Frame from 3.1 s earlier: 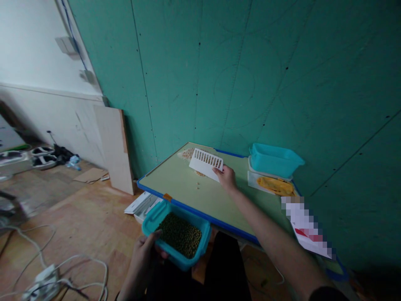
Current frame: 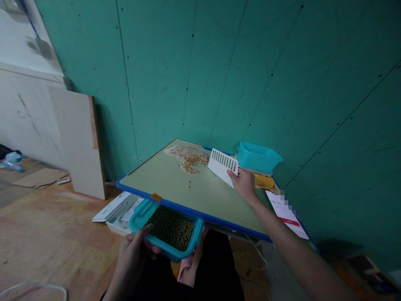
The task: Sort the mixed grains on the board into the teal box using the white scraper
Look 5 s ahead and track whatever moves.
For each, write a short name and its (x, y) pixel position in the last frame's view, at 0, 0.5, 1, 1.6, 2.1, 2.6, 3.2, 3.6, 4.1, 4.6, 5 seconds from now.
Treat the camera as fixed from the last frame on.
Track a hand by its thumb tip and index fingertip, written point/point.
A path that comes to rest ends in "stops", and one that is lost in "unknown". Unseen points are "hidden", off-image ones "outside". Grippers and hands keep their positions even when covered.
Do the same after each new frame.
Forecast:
white slotted scraper: (223, 167) (214, 171) (212, 174) (209, 171) (210, 171) (211, 170) (211, 171) (216, 168) (214, 169) (208, 173) (205, 175)
right hand: (229, 171)/(229, 174) (220, 174)/(220, 178) (218, 178)/(218, 180) (218, 175)/(218, 176) (218, 174)/(218, 175) (218, 174)/(219, 175) (218, 174)/(218, 175) (223, 172)/(224, 173) (222, 173)/(223, 176) (216, 177)/(217, 178) (214, 178)/(215, 180)

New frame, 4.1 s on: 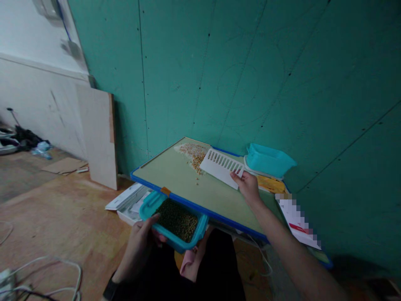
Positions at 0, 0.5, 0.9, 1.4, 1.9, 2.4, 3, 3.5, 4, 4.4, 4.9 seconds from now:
white slotted scraper: (222, 168) (216, 171) (213, 173) (207, 185) (202, 158) (198, 155) (196, 155) (195, 158) (196, 160) (194, 161) (195, 167)
right hand: (230, 172)/(231, 175) (224, 175)/(225, 177) (222, 177)/(222, 178) (216, 190)/(215, 193) (208, 166)/(208, 167) (205, 158)/(206, 158) (202, 157)/(205, 158) (202, 159)/(205, 161) (202, 161)/(206, 162) (202, 163)/(205, 164) (201, 171)/(203, 172)

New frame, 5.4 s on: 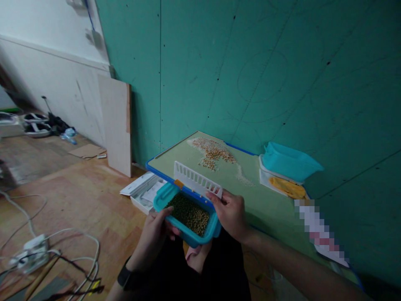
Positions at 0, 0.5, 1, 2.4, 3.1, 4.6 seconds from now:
teal plastic box: (187, 214) (187, 214) (187, 213) (188, 213) (188, 214) (176, 210)
white slotted scraper: (197, 181) (210, 153) (208, 154) (219, 168) (246, 176) (200, 182)
left hand: (177, 207)/(174, 226) (176, 206)/(175, 226) (174, 206)/(175, 225) (175, 206)/(175, 226) (178, 207)/(176, 224) (165, 204)/(163, 221)
right hand: (208, 193)/(205, 193) (215, 156)/(217, 157) (215, 158)/(216, 159) (228, 175)/(227, 176) (254, 185)/(253, 189) (211, 191)/(209, 195)

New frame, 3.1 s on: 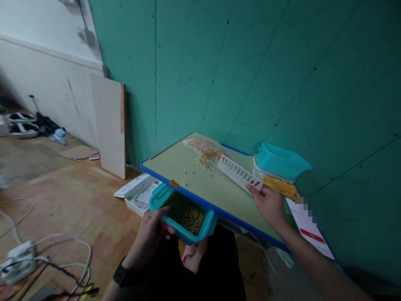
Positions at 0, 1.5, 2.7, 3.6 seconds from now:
teal plastic box: (183, 214) (170, 210) (174, 213) (186, 217)
white slotted scraper: (239, 176) (194, 182) (212, 150) (212, 155)
left hand: (172, 207)/(171, 225) (159, 204)/(157, 221) (161, 208)/(160, 231) (171, 209)/(171, 231)
right hand: (247, 184)/(246, 188) (206, 191)/(204, 194) (218, 158)/(219, 162) (219, 161)/(220, 161)

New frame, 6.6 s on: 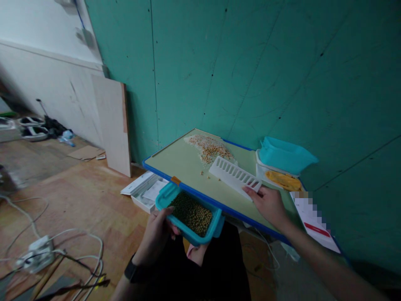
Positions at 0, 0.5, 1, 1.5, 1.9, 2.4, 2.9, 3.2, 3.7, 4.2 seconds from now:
white slotted scraper: (234, 177) (220, 192) (222, 171) (218, 185) (223, 170) (196, 174) (207, 173) (209, 170) (213, 160) (232, 161)
right hand: (245, 187)/(244, 192) (234, 205)/(226, 204) (231, 181)/(230, 186) (231, 194)/(226, 193) (235, 182)/(231, 182) (209, 189)/(201, 180) (220, 189)/(212, 178) (221, 186)/(213, 176) (216, 172)/(213, 170) (236, 176)/(232, 175)

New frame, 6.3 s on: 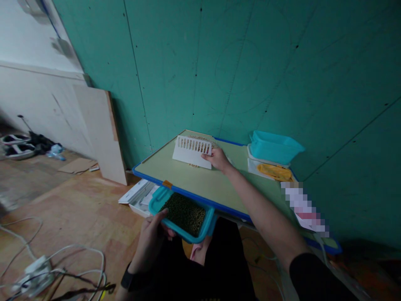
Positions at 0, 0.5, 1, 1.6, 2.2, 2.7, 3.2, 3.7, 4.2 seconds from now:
white slotted scraper: (192, 152) (191, 154) (187, 156) (185, 158) (184, 160) (196, 163) (217, 170) (216, 186) (206, 169)
right hand: (200, 156)/(201, 156) (199, 158)/(198, 157) (194, 160)/(197, 160) (191, 163)/(196, 163) (191, 165)/(195, 165) (204, 168)/(208, 168) (226, 176)/(226, 177) (226, 194)/(225, 194) (215, 176)/(215, 176)

